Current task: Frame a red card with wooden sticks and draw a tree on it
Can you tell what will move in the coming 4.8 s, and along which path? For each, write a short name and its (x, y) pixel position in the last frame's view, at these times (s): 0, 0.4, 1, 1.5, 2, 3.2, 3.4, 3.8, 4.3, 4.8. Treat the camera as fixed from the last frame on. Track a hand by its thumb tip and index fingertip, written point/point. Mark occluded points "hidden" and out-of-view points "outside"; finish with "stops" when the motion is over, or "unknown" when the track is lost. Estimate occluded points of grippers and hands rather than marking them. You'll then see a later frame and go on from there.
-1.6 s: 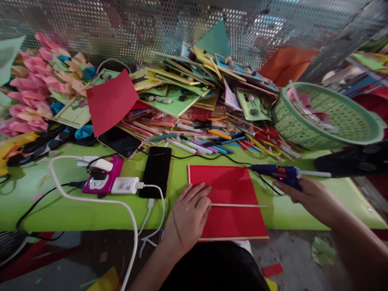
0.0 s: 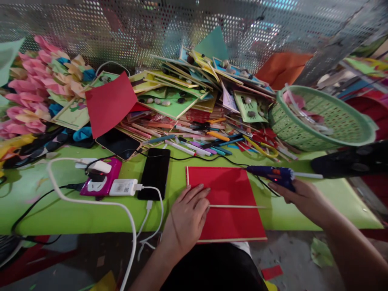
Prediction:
blue hot glue gun: (276, 175) (273, 174) (310, 177) (326, 179) (314, 183) stops
thin wooden stick: (233, 207) (233, 207) (233, 206) (233, 203) (234, 185) (262, 215) (265, 218) (285, 220) (284, 218) (254, 201)
left hand: (206, 205)/(211, 206) (205, 205)/(211, 207) (204, 204)/(210, 207) (203, 202)/(210, 206) (210, 186)/(214, 183) (213, 197)/(218, 192) (212, 197)/(217, 193) (212, 198)/(217, 193) (212, 205)/(217, 200) (205, 203)/(211, 194)
right hand: (268, 183)/(283, 195) (265, 182)/(282, 194) (297, 183)/(303, 199) (322, 180)/(312, 192) (333, 189)/(326, 185) unknown

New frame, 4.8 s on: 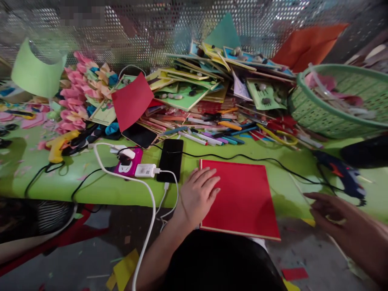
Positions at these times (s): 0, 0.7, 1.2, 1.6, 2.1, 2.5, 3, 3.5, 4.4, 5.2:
thin wooden stick: (267, 187) (226, 165) (223, 164) (224, 164) (228, 162) (235, 163) stops
left hand: (216, 186)/(222, 178) (211, 181)/(213, 172) (212, 181)/(213, 172) (213, 182)/(213, 166) (213, 179)/(211, 163) (212, 179)/(211, 162) (211, 179)/(211, 162) (211, 180)/(211, 162) (207, 175)/(206, 160) (207, 176)/(205, 161)

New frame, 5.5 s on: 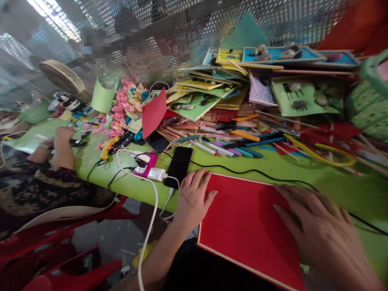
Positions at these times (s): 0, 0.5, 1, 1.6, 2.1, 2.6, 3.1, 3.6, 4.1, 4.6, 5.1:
right hand: (282, 207)/(276, 181) (280, 210)/(277, 183) (280, 209)/(277, 182) (279, 208)/(273, 185) (280, 209)/(273, 183) (280, 209)/(276, 182) (278, 209)/(271, 184) (291, 206)/(285, 183) (282, 206)/(276, 185) (279, 212)/(277, 182) (276, 211)/(273, 181)

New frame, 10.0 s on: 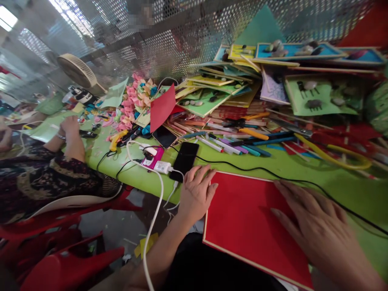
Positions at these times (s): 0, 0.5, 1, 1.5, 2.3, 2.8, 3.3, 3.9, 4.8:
red card with stick border: (252, 222) (252, 222) (252, 222) (252, 222) (255, 228) (281, 252) (256, 211) (254, 207) (254, 207)
thin wooden stick: (247, 176) (247, 176) (247, 176) (247, 176) (245, 181) (233, 204) (216, 196) stops
left hand: (214, 182)/(217, 170) (212, 181)/(215, 170) (214, 183)/(217, 169) (215, 183)/(219, 170) (216, 185)/(218, 176) (216, 196)/(223, 191) (239, 153)/(241, 146) (225, 178)/(230, 165) (222, 181)/(226, 166)
right hand: (278, 212)/(279, 179) (285, 205)/(283, 181) (289, 203)/(288, 182) (293, 205)/(293, 179) (305, 286)/(291, 280) (364, 280)/(350, 268) (303, 189)/(298, 169) (302, 182)/(295, 169) (299, 182)/(291, 169)

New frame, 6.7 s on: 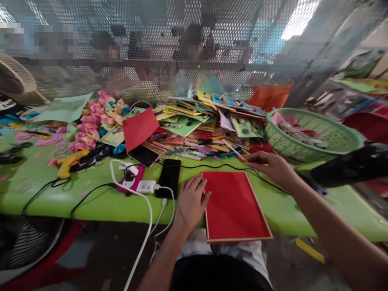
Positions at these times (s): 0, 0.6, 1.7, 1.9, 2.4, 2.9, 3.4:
thin wooden stick: (238, 154) (220, 175) (229, 174) (228, 174) (228, 173) (230, 172) (247, 169)
left hand: (207, 192)/(208, 181) (207, 193)/(207, 181) (211, 187)/(209, 175) (211, 187)/(208, 175) (210, 187)/(208, 175) (212, 184)/(213, 171) (249, 174)/(246, 176)
right hand: (244, 164)/(245, 163) (235, 174)/(231, 177) (255, 170)/(250, 172) (249, 174)/(246, 176) (248, 173)/(246, 176) (257, 171)/(255, 174) (256, 174)/(254, 177)

